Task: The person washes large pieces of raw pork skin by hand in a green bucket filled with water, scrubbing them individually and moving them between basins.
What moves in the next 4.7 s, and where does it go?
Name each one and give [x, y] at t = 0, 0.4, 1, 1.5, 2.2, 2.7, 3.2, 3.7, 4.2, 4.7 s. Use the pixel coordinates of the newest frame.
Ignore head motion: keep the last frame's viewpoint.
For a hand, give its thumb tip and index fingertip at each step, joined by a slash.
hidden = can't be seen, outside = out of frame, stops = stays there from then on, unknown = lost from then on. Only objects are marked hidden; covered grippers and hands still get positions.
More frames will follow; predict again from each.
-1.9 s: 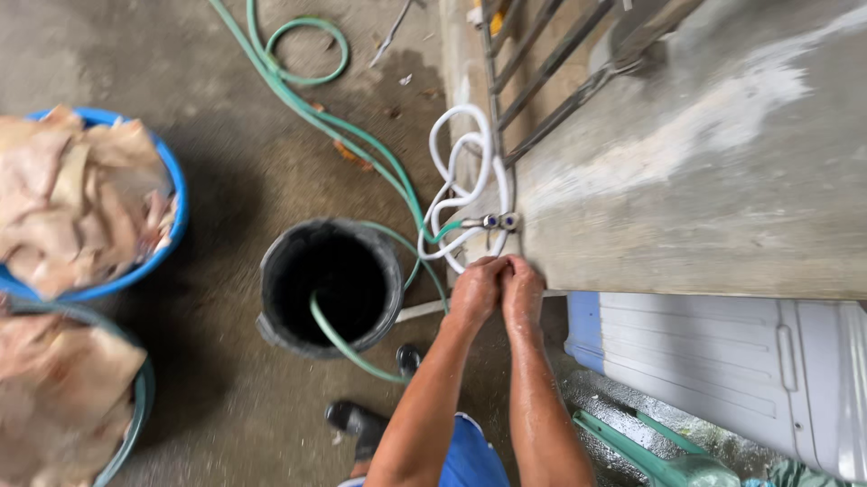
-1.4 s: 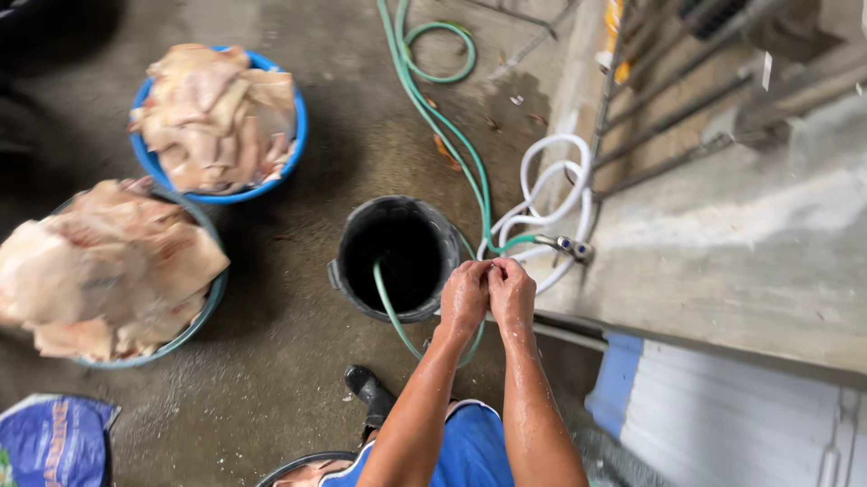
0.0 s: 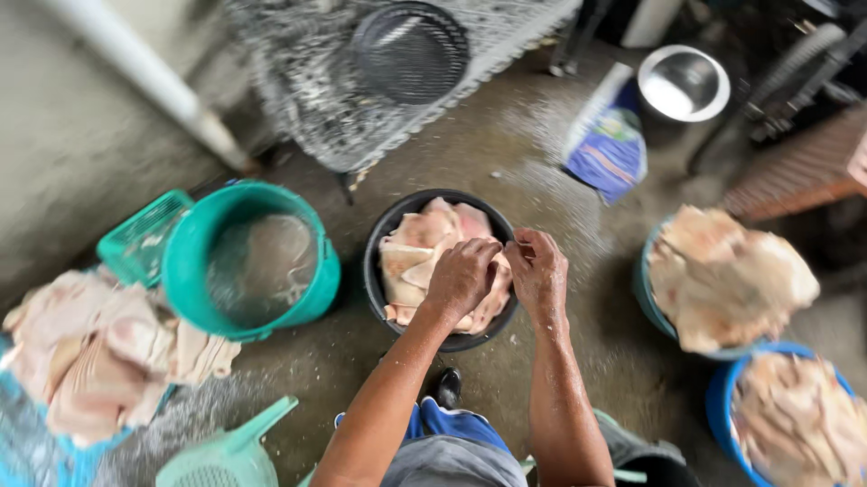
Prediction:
bunch of raw pork skin pieces: [275, 252] [275, 252] [275, 252] [275, 252] [275, 252] [293, 262] [300, 271] [304, 280] [305, 286] [298, 292]
left hand: [493, 264]/[498, 245] [318, 262]/[316, 252] [182, 258]/[176, 247] [178, 241]/[173, 228] [202, 275]/[195, 245] [257, 302]/[262, 295] [272, 302]/[275, 303] [277, 308]/[281, 312] [280, 300]/[283, 304] [258, 282]/[261, 292]
right hand: [511, 244]/[518, 234] [317, 244]/[318, 235] [167, 238]/[168, 232] [171, 224]/[169, 218] [224, 268]/[234, 244] [272, 294]/[285, 285] [282, 299]/[291, 299] [285, 306]/[296, 307] [290, 307]/[299, 308] [295, 310]/[304, 312]

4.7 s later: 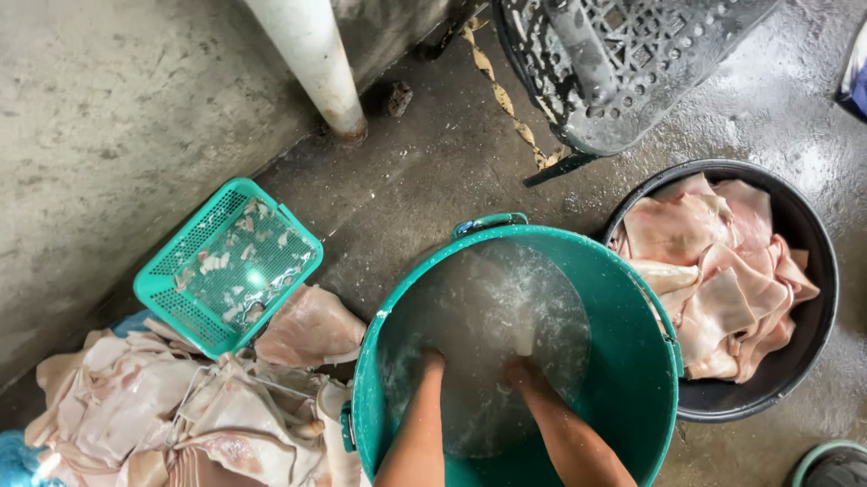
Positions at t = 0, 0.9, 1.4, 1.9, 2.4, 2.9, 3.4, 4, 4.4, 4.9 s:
bunch of raw pork skin pieces: [481, 331] [474, 321] [487, 303] [474, 290] [471, 301] [466, 310] [476, 298] [477, 336] [491, 356] [472, 335]
left hand: [430, 332]/[428, 340] [436, 335]/[432, 342] [442, 324]/[439, 330] [442, 331]/[437, 332] [461, 366]/[454, 358] [459, 485]/[447, 460] [463, 473]/[457, 450] outside/[468, 476] outside/[465, 467] [463, 479]/[457, 450]
right hand: [497, 368]/[503, 365] [496, 364]/[501, 364] [508, 353]/[512, 352] [506, 328]/[510, 323] [502, 341]/[504, 334] [490, 350]/[495, 341] [488, 350]/[493, 340] [494, 359]/[500, 345] [499, 370]/[525, 315] [482, 363]/[492, 321]

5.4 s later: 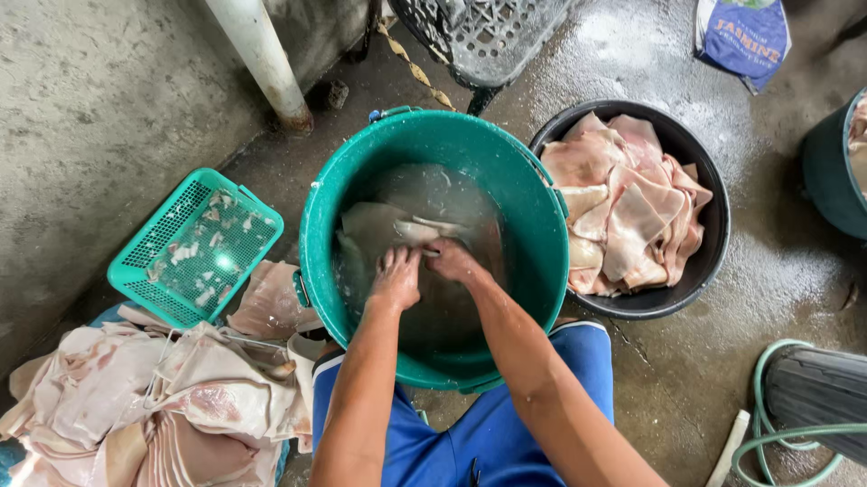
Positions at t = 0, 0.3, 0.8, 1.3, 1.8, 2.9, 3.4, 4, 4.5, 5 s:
bunch of raw pork skin pieces: [417, 243] [419, 249] [428, 245] [434, 257] [433, 262] [428, 268] [421, 259] [401, 268] [412, 275] [420, 282]
left hand: [419, 293]/[416, 241] [431, 274]/[393, 230] [407, 248]/[401, 254] [415, 248]/[406, 254] [414, 242]/[392, 238] [392, 226]/[388, 242] [399, 243]/[375, 232] [426, 254]/[395, 212] [412, 276]/[404, 268] [400, 261]/[399, 239]
right hand: [428, 260]/[428, 250] [441, 259]/[440, 255] [454, 238]/[446, 233] [459, 237]/[452, 239] [459, 260]/[455, 262] [442, 238]/[435, 232] [450, 229]/[443, 236] [411, 258]/[407, 256] [455, 239]/[457, 233] [404, 273]/[419, 261]

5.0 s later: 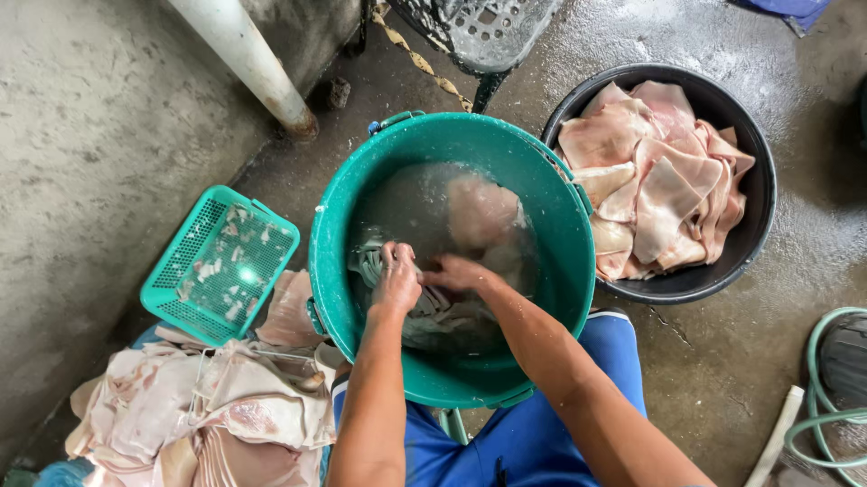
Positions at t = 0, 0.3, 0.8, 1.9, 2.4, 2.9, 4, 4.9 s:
bunch of raw pork skin pieces: [433, 291] [431, 288] [421, 268] [422, 253] [432, 261] [428, 258] [443, 249] [426, 253]
left hand: [411, 273]/[408, 250] [411, 267]/[405, 258] [423, 284]/[416, 276] [386, 249]/[404, 243] [405, 239]/[413, 231] [415, 239]/[408, 248] [402, 250]/[399, 245] [404, 244]/[402, 240]
right hand: [417, 282]/[433, 264] [433, 289]/[432, 279] [425, 253]/[425, 251] [419, 240]/[426, 237] [432, 243]/[439, 235] [448, 269]/[454, 252] [478, 224]/[484, 214] [476, 262]/[481, 246]

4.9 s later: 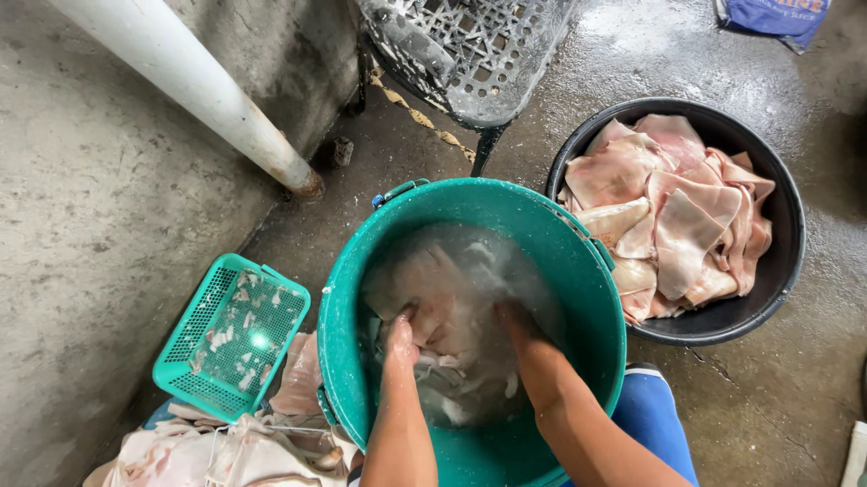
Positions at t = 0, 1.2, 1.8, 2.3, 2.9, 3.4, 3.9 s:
bunch of raw pork skin pieces: [436, 308] [446, 306] [441, 317] [441, 310] [445, 276] [476, 364] [460, 374]
left hand: [413, 303]/[411, 297] [400, 303]/[410, 296] [409, 302]/[413, 304] [417, 302]/[415, 296] [449, 314]/[434, 280] [465, 402]/[449, 383] [449, 411]/[438, 400]
right hand: [489, 313]/[493, 295] [490, 288]/[502, 282] [440, 316]/[450, 295] [437, 293]/[445, 274] [481, 313]/[468, 292] [516, 385]/[515, 367] [513, 402]/[524, 388]

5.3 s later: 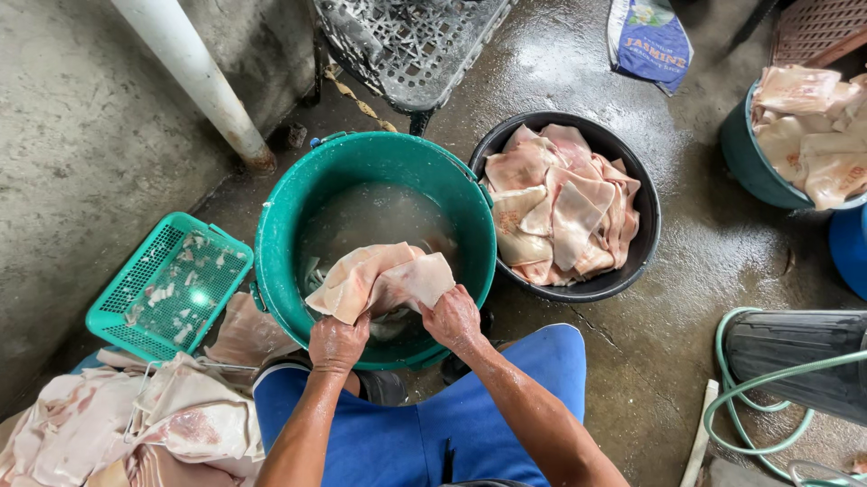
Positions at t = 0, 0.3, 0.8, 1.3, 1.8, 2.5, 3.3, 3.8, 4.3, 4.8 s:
left hand: [367, 311]/[358, 314] [368, 310]/[357, 316] [368, 310]/[357, 316] [372, 312]/[368, 296] [373, 310]/[369, 304] [371, 320]/[375, 296] [380, 301]/[373, 274] [380, 302]/[374, 273] [386, 298]/[383, 262] [377, 308]/[381, 288]

